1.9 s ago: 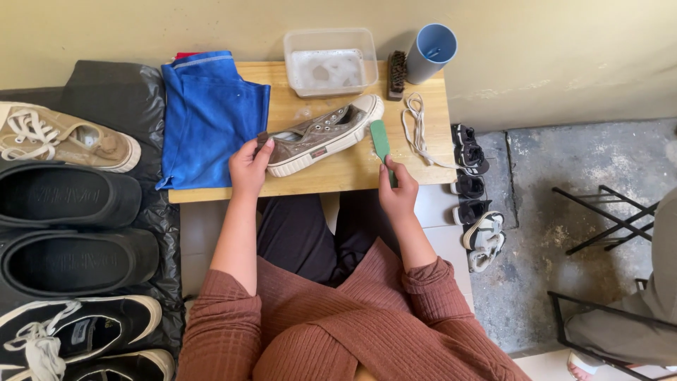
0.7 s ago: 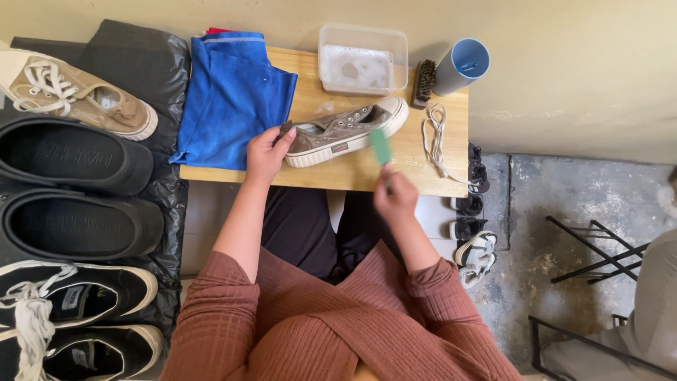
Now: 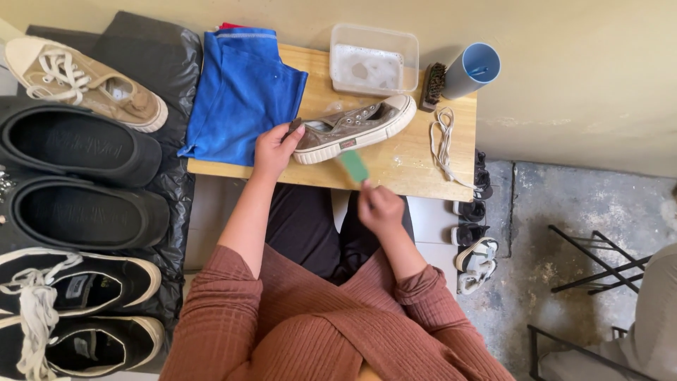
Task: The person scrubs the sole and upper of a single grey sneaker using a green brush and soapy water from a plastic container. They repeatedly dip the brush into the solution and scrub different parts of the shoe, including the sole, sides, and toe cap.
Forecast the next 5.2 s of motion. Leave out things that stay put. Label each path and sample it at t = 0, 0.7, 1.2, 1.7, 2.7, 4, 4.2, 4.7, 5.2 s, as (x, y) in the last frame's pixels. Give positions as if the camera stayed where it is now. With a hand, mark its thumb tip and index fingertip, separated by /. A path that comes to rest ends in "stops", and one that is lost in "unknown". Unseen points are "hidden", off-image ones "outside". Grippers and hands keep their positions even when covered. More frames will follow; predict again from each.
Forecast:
grey sneaker without laces: (351, 130) (353, 140) (351, 141) (352, 145) (358, 139) (351, 139) (354, 136) (361, 131) (360, 129)
green scrub brush: (357, 170) (421, 152) (417, 134) (412, 134) (400, 125) (401, 158) (359, 166) (342, 164) (386, 156)
left hand: (303, 130)/(301, 127) (310, 138)/(306, 133) (314, 139)/(307, 131) (315, 141)/(308, 134) (319, 140)/(312, 132) (312, 140)/(304, 133) (314, 147)/(308, 132) (320, 159)/(310, 129) (319, 159)/(308, 129)
right hand: (366, 185)/(365, 197) (421, 174)/(421, 172) (413, 153)/(414, 154) (411, 154)/(416, 156) (398, 150)/(404, 145) (401, 178)/(405, 173) (363, 186)/(367, 188) (343, 190)/(347, 185) (384, 179)/(387, 177)

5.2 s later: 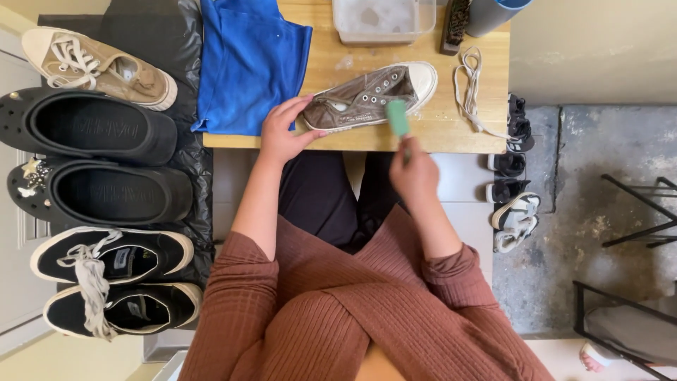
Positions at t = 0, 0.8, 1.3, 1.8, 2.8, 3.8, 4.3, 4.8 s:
green scrub brush: (399, 124) (379, 115) (378, 127) (411, 116) (409, 107) (437, 92) (422, 117) (423, 115)
right hand: (399, 150)/(402, 147) (376, 145)/(380, 137) (385, 151)/(385, 147) (420, 140)/(419, 133) (409, 128)/(413, 129) (430, 114)/(434, 114) (414, 140)/(416, 140) (417, 136)/(418, 139)

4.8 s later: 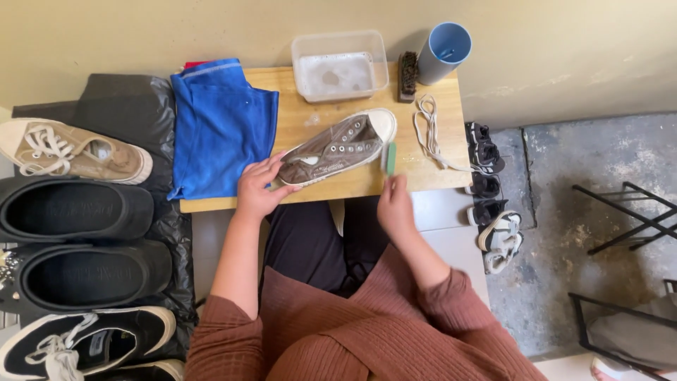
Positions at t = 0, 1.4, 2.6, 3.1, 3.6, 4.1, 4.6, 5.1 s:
green scrub brush: (390, 163) (400, 155) (391, 167) (395, 155) (395, 146) (370, 161) (394, 125) (384, 134)
left hand: (302, 187)/(287, 163) (302, 189)/(287, 162) (299, 193)/(287, 165) (301, 193)/(288, 166) (301, 195)/(287, 167) (298, 197)/(287, 162) (301, 187)/(288, 166) (290, 161)/(272, 163)
right hand: (388, 182)/(389, 185) (399, 176)/(398, 176) (385, 190)/(386, 189) (385, 175)/(389, 174) (381, 168)/(385, 163) (370, 186)/(374, 180) (397, 150)/(399, 142) (387, 158)/(389, 154)

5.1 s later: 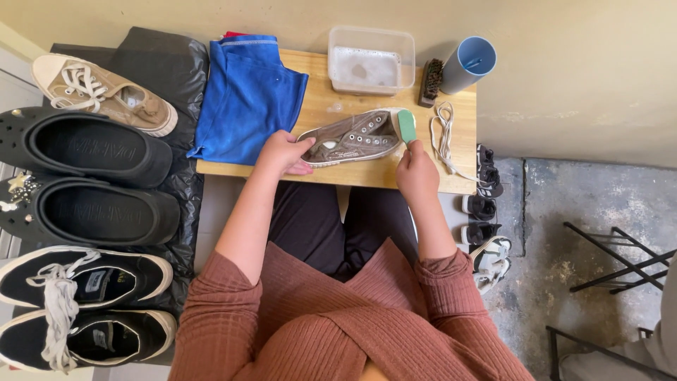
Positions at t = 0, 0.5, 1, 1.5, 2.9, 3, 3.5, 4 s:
green scrub brush: (407, 130) (406, 136) (414, 124) (411, 129) (427, 114) (419, 109) (431, 120) (418, 95)
left hand: (315, 138)/(295, 140) (306, 140)/(293, 136) (305, 145)/(290, 144) (308, 135)/(298, 119) (302, 140)/(295, 128) (306, 136)/(297, 124) (305, 147)/(297, 131) (312, 154)/(305, 141)
right hand: (407, 153)/(408, 150) (404, 159)/(406, 155) (412, 144)/(415, 141) (405, 152)/(408, 147) (404, 132)/(419, 133) (400, 129)/(411, 129) (417, 136)/(431, 129) (418, 122)/(425, 114)

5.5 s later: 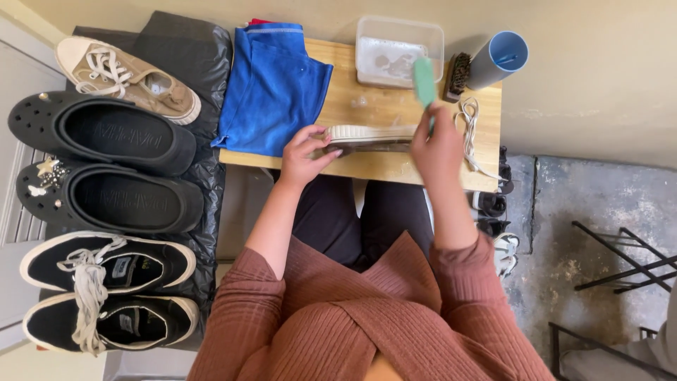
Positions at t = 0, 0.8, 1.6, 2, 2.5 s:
grey sneaker without laces: (372, 139) (392, 134) stops
green scrub brush: (425, 88) (368, 133) (341, 137) (351, 134) (330, 131)
right hand: (427, 118)/(428, 116) (366, 171)/(372, 154) (342, 177)/(348, 149) (348, 174)/(357, 147) (331, 167)/(339, 146)

